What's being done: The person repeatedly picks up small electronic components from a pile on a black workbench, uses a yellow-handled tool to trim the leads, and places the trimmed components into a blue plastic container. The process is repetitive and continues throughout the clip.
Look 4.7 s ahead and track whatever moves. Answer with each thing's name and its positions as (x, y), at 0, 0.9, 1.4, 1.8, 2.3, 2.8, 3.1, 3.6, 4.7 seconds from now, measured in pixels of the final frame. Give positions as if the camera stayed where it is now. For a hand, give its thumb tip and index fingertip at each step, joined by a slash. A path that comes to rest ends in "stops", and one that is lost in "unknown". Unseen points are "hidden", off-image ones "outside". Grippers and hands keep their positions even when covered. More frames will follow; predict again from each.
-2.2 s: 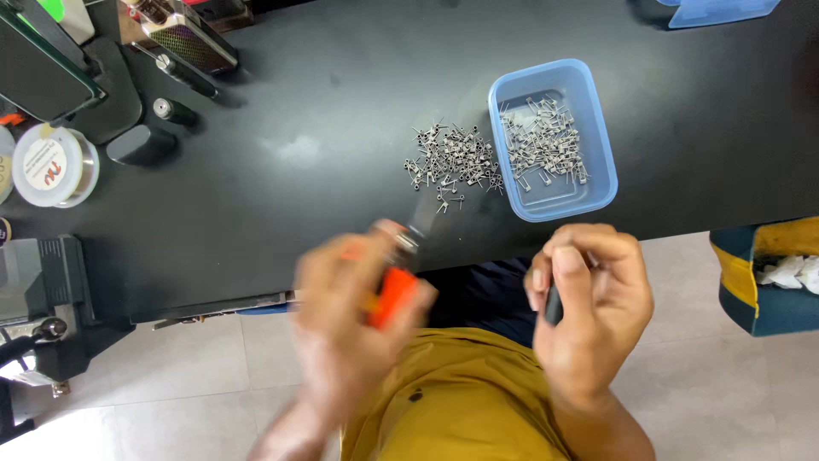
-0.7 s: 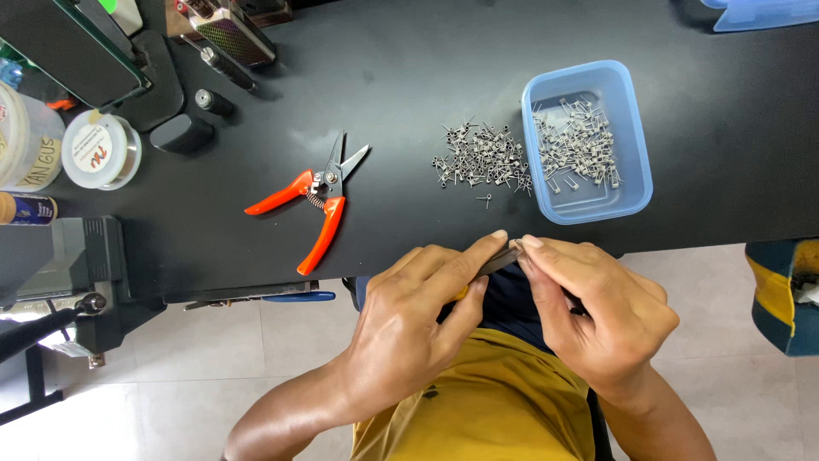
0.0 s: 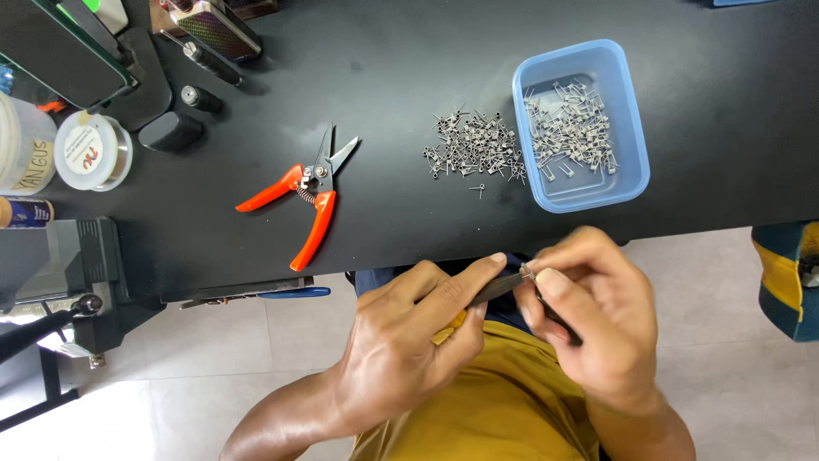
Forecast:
yellow-handled pliers: (473, 301) (472, 302) (460, 310) (464, 306) (471, 306) (475, 311) (473, 311) (459, 311) (470, 281)
black-handled metal rod tool: (555, 314) (554, 303) (561, 321) (559, 321) (553, 324) (558, 327) (556, 324) (562, 320) (530, 293)
small wire coil with leads: (526, 273) (526, 272) (536, 281) (535, 279) (529, 278) (537, 289) (536, 288) (547, 293) hidden
left hand: (474, 298)/(494, 259) (468, 292)/(495, 257) (455, 299)/(486, 272) (449, 294)/(484, 265) (465, 296)/(496, 263) (463, 303)/(498, 270) (450, 296)/(492, 270) (438, 298)/(485, 272) (502, 261)/(491, 239)
right hand: (548, 276)/(538, 274) (543, 284)/(537, 280) (550, 279)/(538, 292) (551, 279)/(542, 283) (544, 284)/(542, 286) (553, 288)/(543, 295) (548, 281)/(539, 294) (561, 298)/(559, 298) (521, 260)/(497, 229)

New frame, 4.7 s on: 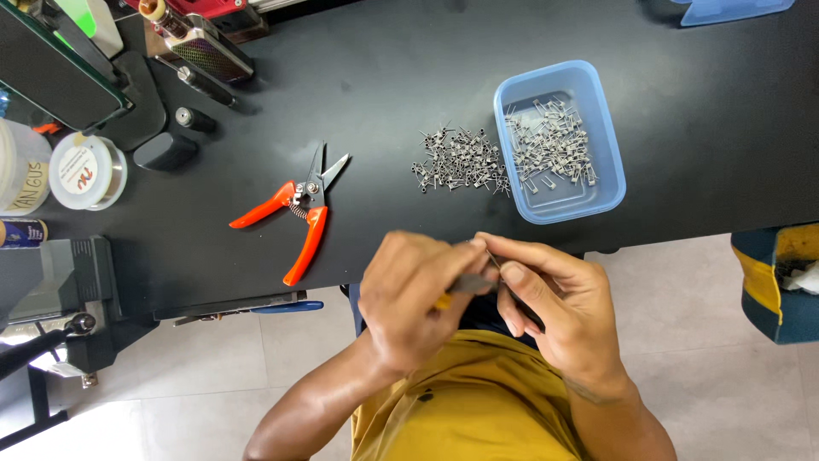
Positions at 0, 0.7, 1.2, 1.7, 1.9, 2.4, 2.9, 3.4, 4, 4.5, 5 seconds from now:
yellow-handled pliers: (458, 289) (419, 262) (423, 273) (423, 295) (436, 285) (457, 293) (455, 318) (445, 305) (467, 317) (457, 309) (405, 261)
black-handled metal rod tool: (518, 300) (506, 275) (509, 282) (523, 305) (537, 291) (542, 297) (539, 328) (536, 296) (545, 326) (548, 311) (577, 272)
small wire coil with leads: hidden (461, 240) (475, 276) (478, 293) (489, 269) (501, 264) (509, 291) (516, 265) (517, 290) (511, 279) (560, 240)
left hand: (489, 269)/(477, 248) (466, 250)/(453, 240) (466, 276)/(466, 276) (474, 293)/(475, 299) (470, 289)/(467, 254) (459, 296)/(471, 253) (458, 316)/(476, 276) (444, 304)/(462, 265) (459, 308)/(487, 275) (442, 300)/(471, 267) (421, 248)/(428, 229)
right hand: (508, 268)/(485, 239) (488, 260)/(470, 237) (494, 287)/(490, 255) (486, 305)/(486, 273) (504, 268)/(502, 258) (515, 272)/(522, 263) (532, 293)/(527, 290) (537, 280)/(527, 265) (537, 286)/(525, 291) (523, 287)/(535, 278) (574, 243)/(571, 246)

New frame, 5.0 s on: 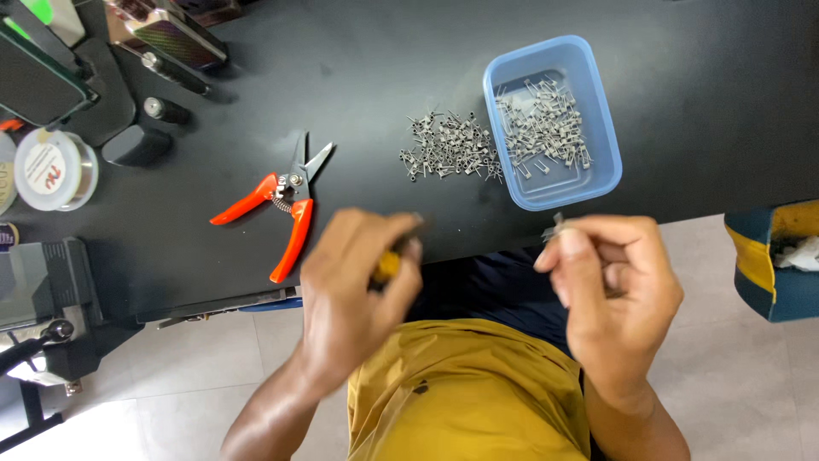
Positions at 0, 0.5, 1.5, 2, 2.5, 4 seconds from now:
yellow-handled pliers: (394, 256) (394, 231) (414, 276) (434, 300) (431, 307) (443, 306)
black-handled metal rod tool: (573, 261) (537, 256) (514, 279) (524, 292) (525, 314) (541, 305)
small wire coil with leads: hidden hidden (468, 246) (481, 260) (486, 279) (501, 272)
left hand: (411, 242)/(417, 222) (392, 247)/(407, 197) (432, 278)/(438, 242) (438, 303)/(448, 256) (438, 301)/(454, 266) (435, 299)/(458, 263)
right hand: (570, 232)/(566, 235) (523, 242)/(513, 201) (483, 254)/(478, 244) (494, 266)/(501, 257) (504, 278)/(499, 288) (516, 280)/(523, 272)

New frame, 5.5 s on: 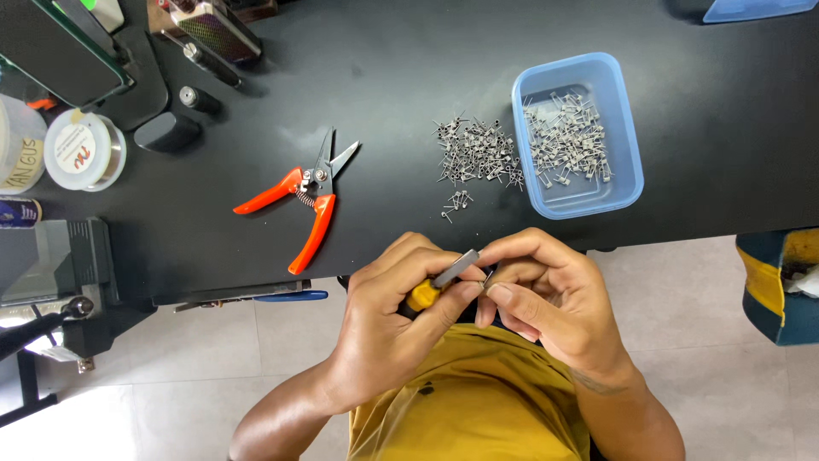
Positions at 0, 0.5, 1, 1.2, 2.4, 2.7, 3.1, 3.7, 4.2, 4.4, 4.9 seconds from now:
yellow-handled pliers: (436, 284) (461, 286) (463, 314) (461, 309) (473, 318) (472, 307) (440, 284) (424, 252) (459, 282) (461, 285) (472, 292)
black-handled metal rod tool: (514, 302) (552, 297) (560, 311) (553, 325) (557, 318) (568, 312) (579, 289) (504, 278) (555, 287) (552, 293) (565, 298)
small wire coil with leads: (486, 282) (507, 259) (518, 278) (517, 286) (534, 286) (530, 276) (560, 258) hidden hidden hidden hidden
small wire coil with leads: hidden hidden hidden hidden hidden hidden hidden (476, 254) (507, 253) (506, 256) (521, 260)
left hand: (474, 281)/(476, 275) (461, 288)/(480, 246) (462, 309)/(485, 270) (465, 306)/(489, 269) (469, 308)/(496, 275) (460, 298)/(492, 264) (443, 282)/(454, 242) (464, 251)/(465, 254) (467, 287)/(479, 241) (468, 290)/(484, 246) (475, 293)/(489, 251)
right hand: (494, 287)/(478, 262) (517, 265)/(522, 258) (533, 288)/(538, 272) (535, 287)/(526, 292) (545, 275)/(529, 294) (540, 288)/(551, 279) (577, 257)/(571, 270) (492, 264)/(486, 264) (521, 258)/(522, 250) (517, 263)/(521, 256) (536, 270)/(537, 258)

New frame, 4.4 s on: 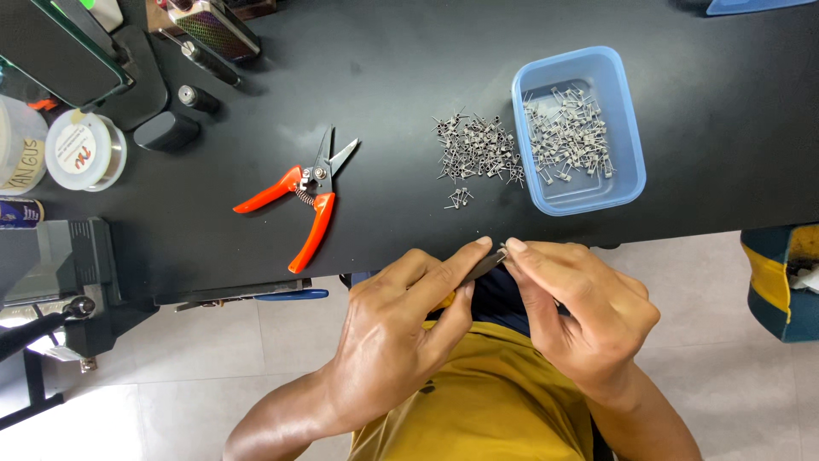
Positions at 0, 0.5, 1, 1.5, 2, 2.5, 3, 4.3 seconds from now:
yellow-handled pliers: (459, 282) (470, 289) (462, 309) (452, 305) (472, 308) (469, 306) (440, 300) (435, 250)
black-handled metal rod tool: (550, 289) (564, 295) (556, 324) (555, 295) (549, 309) (554, 301) (568, 303) (525, 272)
small wire coil with leads: (504, 252) (519, 256) (526, 287) (534, 265) (523, 276) (532, 274) (548, 275) hidden
left hand: (466, 287)/(482, 242) (473, 290)/(487, 247) (468, 306)/(491, 266) (456, 299)/(476, 264) (471, 298)/(498, 262) (452, 292)/(490, 259) (439, 288)/(462, 250) (473, 250)/(470, 246)
right hand: (515, 259)/(519, 252) (535, 266)/(536, 254) (551, 291)/(538, 290) (557, 285)/(543, 269) (537, 283)/(538, 280) (547, 279)/(546, 278) (565, 278)/(564, 281) (492, 257)/(485, 246)

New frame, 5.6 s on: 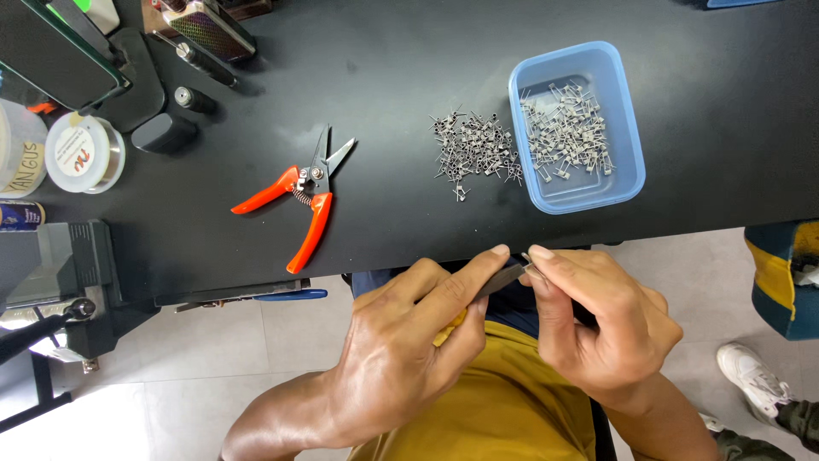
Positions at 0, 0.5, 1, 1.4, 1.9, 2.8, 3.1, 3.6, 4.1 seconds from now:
yellow-handled pliers: (473, 297) (466, 300) (462, 302) (472, 306) (471, 302) (449, 202) (414, 227) (411, 268) (461, 279)
black-handled metal rod tool: (572, 302) (563, 316) (552, 296) (552, 307) (558, 302) (558, 259) (512, 268) (508, 294) (551, 287)
small wire coil with leads: hidden hidden hidden hidden hidden hidden hidden (470, 262) (505, 250)
left hand: (474, 297)/(496, 251) (472, 296)/(496, 260) (462, 295)/(488, 263) (466, 290)/(500, 262) (456, 286)/(491, 257) (467, 197)/(443, 195) (444, 214)/(444, 214) (460, 260)/(461, 256) (466, 283)/(483, 236)
right hand: (537, 275)/(547, 260) (544, 276)/(537, 279) (550, 284)/(545, 268) (543, 288)/(539, 279) (547, 271)/(549, 274) (544, 239)/(540, 194) (487, 250)/(472, 240) (483, 267)/(463, 248) (521, 259)/(520, 246)

